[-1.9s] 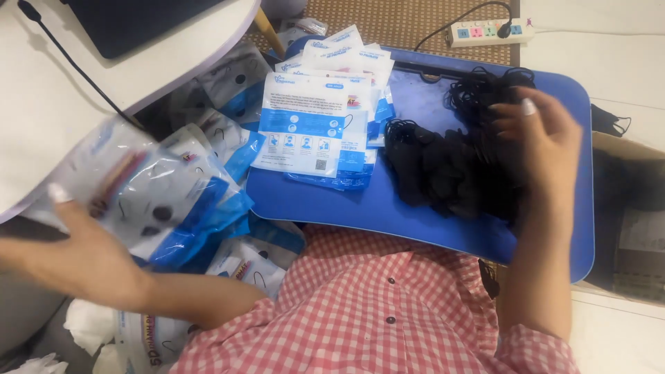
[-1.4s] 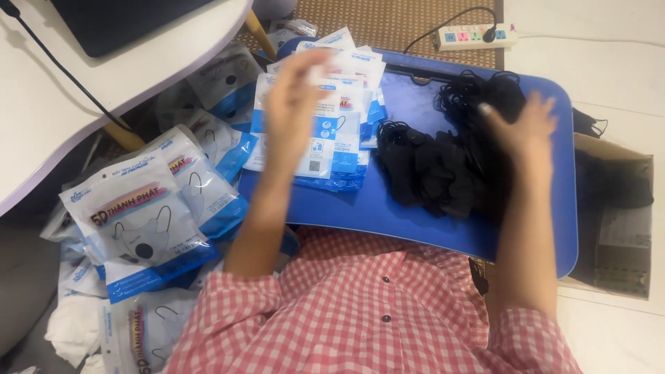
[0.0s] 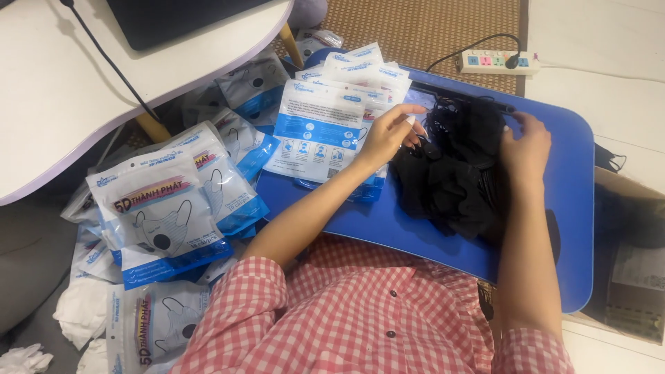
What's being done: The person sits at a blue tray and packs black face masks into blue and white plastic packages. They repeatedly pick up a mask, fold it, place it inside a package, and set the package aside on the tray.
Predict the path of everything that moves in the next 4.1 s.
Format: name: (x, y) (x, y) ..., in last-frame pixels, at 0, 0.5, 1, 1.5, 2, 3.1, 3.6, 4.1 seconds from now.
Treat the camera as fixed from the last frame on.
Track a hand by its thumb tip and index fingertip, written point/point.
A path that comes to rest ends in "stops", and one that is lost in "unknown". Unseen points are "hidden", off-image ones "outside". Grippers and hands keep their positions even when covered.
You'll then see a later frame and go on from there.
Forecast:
stack of black face masks: hidden hidden hidden (515, 77) (408, 105) (411, 111) stops
black face mask: hidden hidden hidden hidden hidden (502, 95) (435, 118) hidden
left hand: (411, 121)/(425, 113) (411, 122)/(425, 115) (411, 122)/(424, 117) (417, 124)/(429, 118) (403, 107)/(410, 122) (407, 106)/(412, 131) (404, 108)/(417, 123) (407, 113)/(409, 120)
right hand: (507, 129)/(511, 115) (468, 163)/(467, 128) (477, 144)/(471, 134) (540, 98)/(541, 104) (469, 119)/(476, 111) (532, 101)/(530, 117) (442, 139)/(449, 144) (459, 124)/(470, 115)

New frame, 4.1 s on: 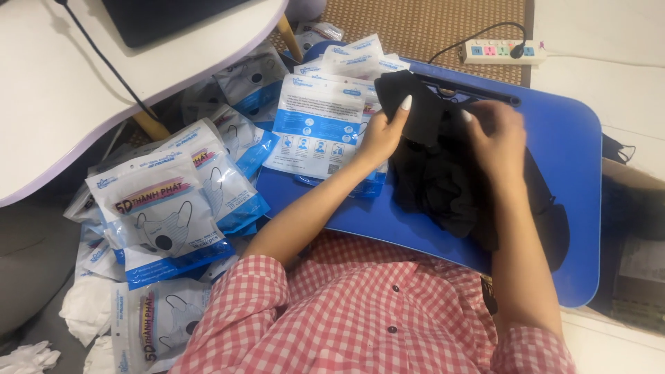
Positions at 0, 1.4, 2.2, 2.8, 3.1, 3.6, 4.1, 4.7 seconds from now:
black face mask: hidden hidden hidden (463, 115) (480, 115) (438, 110) hidden hidden
left hand: (407, 105)/(410, 112) (409, 108)/(415, 123) (405, 100)/(407, 107) (406, 101)/(407, 105) (404, 100)/(404, 127) (407, 107)/(413, 116) (415, 109)/(414, 116) (410, 102)/(410, 104)
right hand: (461, 116)/(472, 106) (466, 113)/(477, 115) (454, 130)/(472, 111) (457, 135)/(457, 126) (508, 103)/(505, 101) (476, 108)/(477, 113) (474, 108)/(477, 99) (465, 124)/(465, 116)

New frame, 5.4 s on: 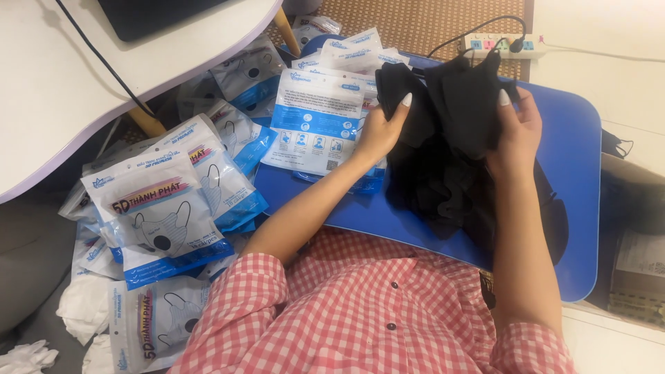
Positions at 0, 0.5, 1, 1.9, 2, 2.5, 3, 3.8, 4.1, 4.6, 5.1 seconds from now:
stack of black face masks: (405, 102) (377, 86) (420, 114) (387, 88) (385, 88) (413, 107) (399, 98) (392, 93) (406, 102) (397, 91) (394, 90)
black face mask: (471, 104) (483, 107) (435, 111) hidden hidden hidden hidden hidden hidden hidden hidden
black face mask: hidden hidden hidden hidden hidden hidden hidden (474, 90) (421, 102) hidden hidden
left hand: (409, 99)/(405, 124) (383, 87)/(380, 80) (418, 110)/(416, 126) (381, 84)/(387, 96) (381, 83)/(388, 95) (414, 101)/(412, 125) (398, 92)/(399, 98) (387, 89)/(389, 96) (406, 99)/(407, 109) (391, 91)/(397, 104) (391, 86)/(392, 87)
right hand: (501, 95)/(501, 89) (513, 97)/(510, 91) (456, 111)/(468, 100) (435, 133)/(429, 121) (454, 118)/(451, 115) (439, 116)/(441, 100) (459, 109)/(454, 96) (494, 104)/(489, 97) (437, 120)/(437, 98) (441, 121)/(447, 98) (424, 147)/(430, 126)

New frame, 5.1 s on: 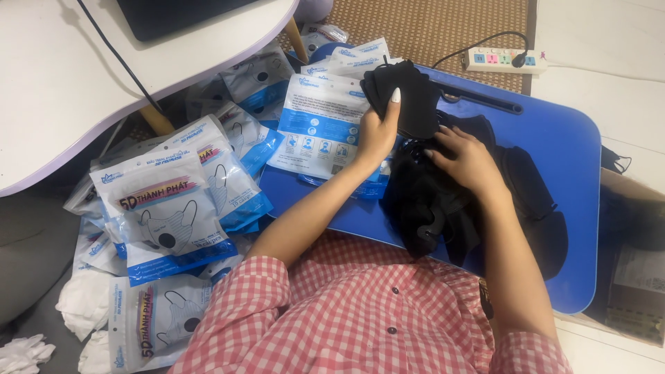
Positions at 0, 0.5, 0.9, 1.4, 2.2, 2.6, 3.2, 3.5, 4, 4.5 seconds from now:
stack of black face masks: (402, 99) (401, 95) (406, 104) (442, 133) (405, 99) stops
black face mask: hidden (468, 138) (485, 131) (456, 130) hidden hidden hidden hidden hidden hidden
black face mask: hidden hidden hidden hidden hidden hidden hidden hidden (464, 138) (508, 115)
left hand: (399, 95)/(399, 96) (396, 94)/(396, 96) (404, 100)/(403, 105) (431, 128)/(422, 148) (401, 93)/(401, 97) (403, 94)/(402, 99) (403, 93)/(402, 100) (402, 93)/(402, 99) (404, 95)/(404, 102) (405, 98)/(408, 112)
right hand: (429, 155)/(435, 134) (501, 110)/(485, 115) (536, 113)/(526, 111) (510, 116)/(494, 115) (448, 152)/(461, 126) (449, 142)/(450, 132) (445, 146)/(458, 127) (450, 142)/(456, 128) (453, 143)/(453, 136) (555, 105)/(543, 110)

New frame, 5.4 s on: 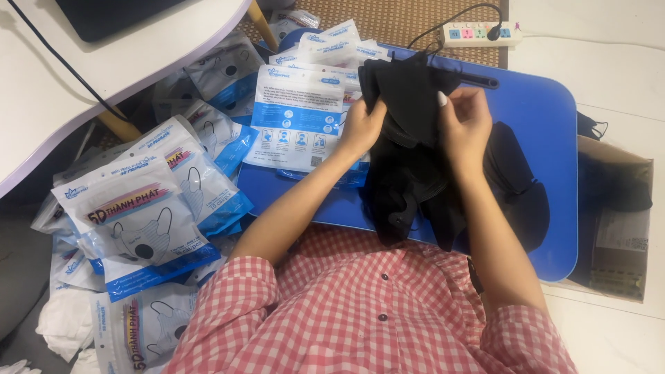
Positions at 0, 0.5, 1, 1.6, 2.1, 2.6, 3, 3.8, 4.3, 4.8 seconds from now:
blue and white mask package: (295, 118) (295, 118) (295, 118) (295, 118) (295, 118) (295, 118) (295, 118) (297, 123) (336, 134) (311, 134)
stack of black face masks: (397, 102) (399, 99) (390, 84) (404, 114) (410, 121) (426, 104) (409, 98) (457, 83) stops
left hand: (386, 97)/(392, 103) (390, 90)/(393, 99) (385, 77)/(381, 72) (385, 89)/(397, 64) (394, 107)/(405, 88) (398, 97)/(402, 81) (393, 98)/(397, 98) (300, 90)/(310, 92) (343, 119)/(358, 116) (352, 138)/(352, 115)
right hand: (439, 95)/(455, 92) (420, 110)/(429, 81) (448, 94)/(464, 79) (397, 143)/(383, 134) (388, 158)/(377, 150) (417, 111)/(414, 110) (390, 144)/(408, 85) (446, 99)/(441, 96) (452, 94)/(445, 89) (449, 93)/(440, 86)

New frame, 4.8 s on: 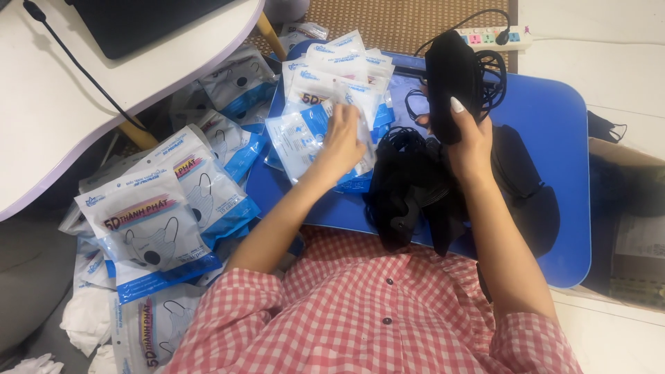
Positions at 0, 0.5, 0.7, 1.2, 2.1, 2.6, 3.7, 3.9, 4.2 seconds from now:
blue and white mask package: (317, 140) (326, 116) (354, 96) (373, 62) (424, 80) (410, 91) (534, 117) stops
stack of black face masks: (455, 87) (439, 104) (409, 124) (422, 121) hidden hidden hidden hidden hidden
black face mask: hidden hidden hidden hidden hidden hidden (449, 111) (455, 106) (411, 107)
left hand: (357, 144)/(357, 121) (361, 139)/(354, 117) (384, 141)/(379, 118) (394, 109)/(396, 102) (426, 167)/(442, 119) (370, 70)/(369, 62) (374, 87)/(385, 74) (384, 95)/(392, 85) (410, 110)/(409, 107)
right hand: (449, 97)/(440, 91) (443, 120)/(426, 114) (419, 140)/(409, 129) (417, 137)/(415, 117) (426, 122)/(427, 119) (424, 121)/(428, 100) (453, 136)/(457, 121) (478, 102)/(479, 114) (449, 108)/(445, 109)

